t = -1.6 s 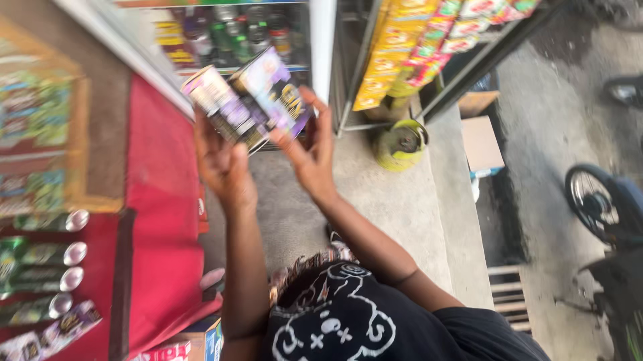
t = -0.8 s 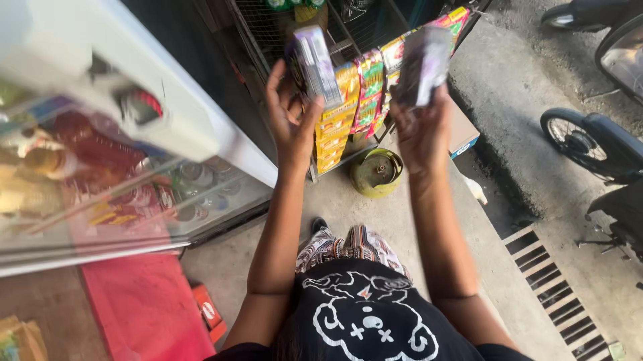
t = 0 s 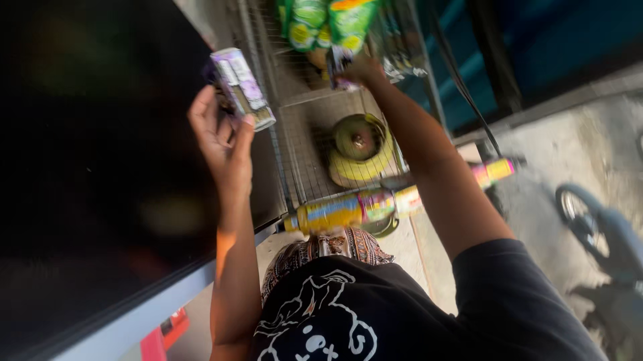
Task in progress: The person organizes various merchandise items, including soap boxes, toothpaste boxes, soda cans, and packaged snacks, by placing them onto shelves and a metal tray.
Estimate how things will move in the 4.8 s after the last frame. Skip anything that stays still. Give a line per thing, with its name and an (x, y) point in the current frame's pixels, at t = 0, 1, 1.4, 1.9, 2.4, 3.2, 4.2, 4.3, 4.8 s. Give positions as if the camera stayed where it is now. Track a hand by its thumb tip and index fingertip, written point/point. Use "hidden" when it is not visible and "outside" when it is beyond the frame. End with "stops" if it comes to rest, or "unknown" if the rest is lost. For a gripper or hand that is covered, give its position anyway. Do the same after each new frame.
purple GIV soap box: (342, 68) (311, 43) (311, 43) (311, 43) (320, 53) hidden hidden hidden hidden
purple GIV soap box: (241, 90) (264, 87) (300, 67) (302, 64) (304, 62) hidden hidden hidden hidden
left hand: (250, 118)/(209, 90) (280, 106)/(252, 78) (284, 119)/(249, 93) (264, 131)/(238, 107) (239, 153)/(212, 131) outside outside outside outside
right hand: (330, 73)/(357, 48) (268, 83)/(274, 86) (299, 67)/(310, 44) (308, 67)/(312, 43) (310, 89)/(311, 60) outside outside outside outside

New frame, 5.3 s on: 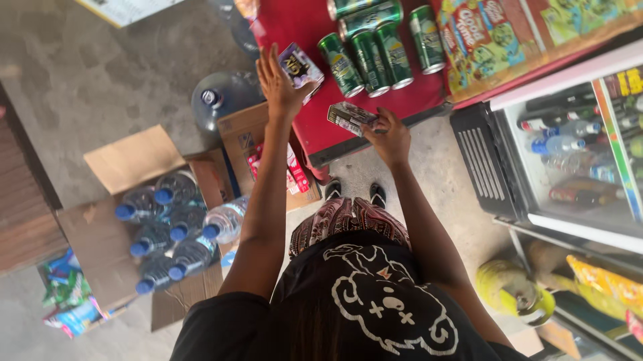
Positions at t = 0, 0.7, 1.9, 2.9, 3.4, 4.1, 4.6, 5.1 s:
purple GIV soap box: (352, 118) (389, 104) outside outside outside outside stops
purple GIV soap box: (298, 68) (319, 66) outside outside outside outside outside outside
left hand: (315, 85)/(272, 43) (335, 89)/(314, 37) outside outside outside outside outside outside
right hand: (363, 128)/(379, 108) (395, 127)/(419, 110) outside outside outside outside outside outside

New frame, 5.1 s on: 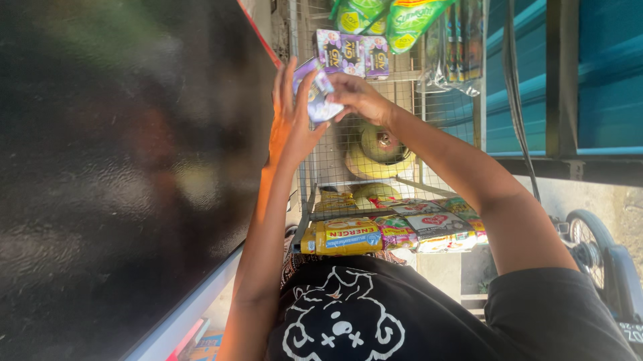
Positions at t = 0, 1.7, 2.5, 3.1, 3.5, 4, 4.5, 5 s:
purple GIV soap box: (318, 91) (378, 54) (368, 85) stops
left hand: (326, 125)/(316, 71) (307, 131)/(287, 94) (265, 337)/(224, 326) outside outside outside outside outside
right hand: (330, 97)/(321, 85) (383, 62)/(395, 56) (371, 131)/(402, 101) outside outside outside outside outside

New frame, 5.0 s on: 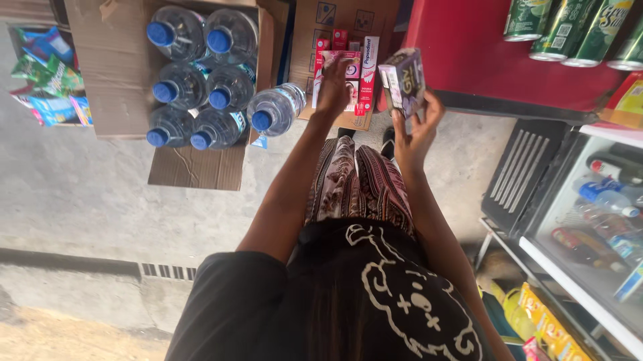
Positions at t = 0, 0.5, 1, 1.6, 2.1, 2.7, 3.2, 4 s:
purple GIV soap box: (403, 82) (417, 103) (482, 115) outside outside outside outside outside
pink GIV soap box: (342, 64) (344, 62) (396, 50) outside outside outside outside outside
left hand: (340, 84)/(348, 56) (334, 67)/(337, 39) (402, 85)/(369, 49) outside outside outside outside outside
right hand: (395, 109)/(426, 91) (403, 131)/(434, 118) (453, 144)/(490, 135) outside outside outside outside outside

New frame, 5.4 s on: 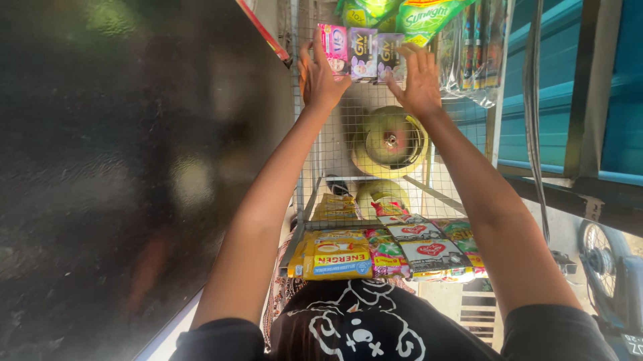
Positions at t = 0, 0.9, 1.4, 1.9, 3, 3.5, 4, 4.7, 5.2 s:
left hand: (347, 81)/(316, 29) (351, 79)/(316, 20) (298, 277)/(265, 294) outside outside outside outside outside outside
right hand: (387, 79)/(399, 47) (376, 76)/(405, 27) (351, 106)/(394, 53) outside outside outside outside outside outside

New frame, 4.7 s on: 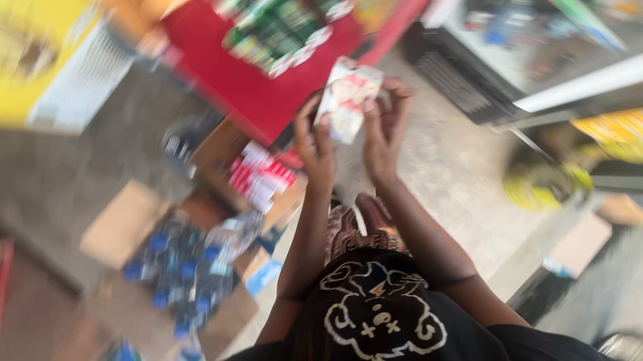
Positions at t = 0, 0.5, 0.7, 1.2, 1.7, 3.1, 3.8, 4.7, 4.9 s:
white GIV soap box: (348, 98) outside outside outside outside outside outside hidden hidden
left hand: (328, 114)/(323, 94) (629, 113)/(616, 81) outside outside outside outside outside (575, 252)/(531, 261) (498, 245)/(459, 255)
right hand: (367, 102)/(387, 80) (618, 136)/outside outside outside outside outside outside (583, 203)/(597, 181) (485, 202)/(480, 181)

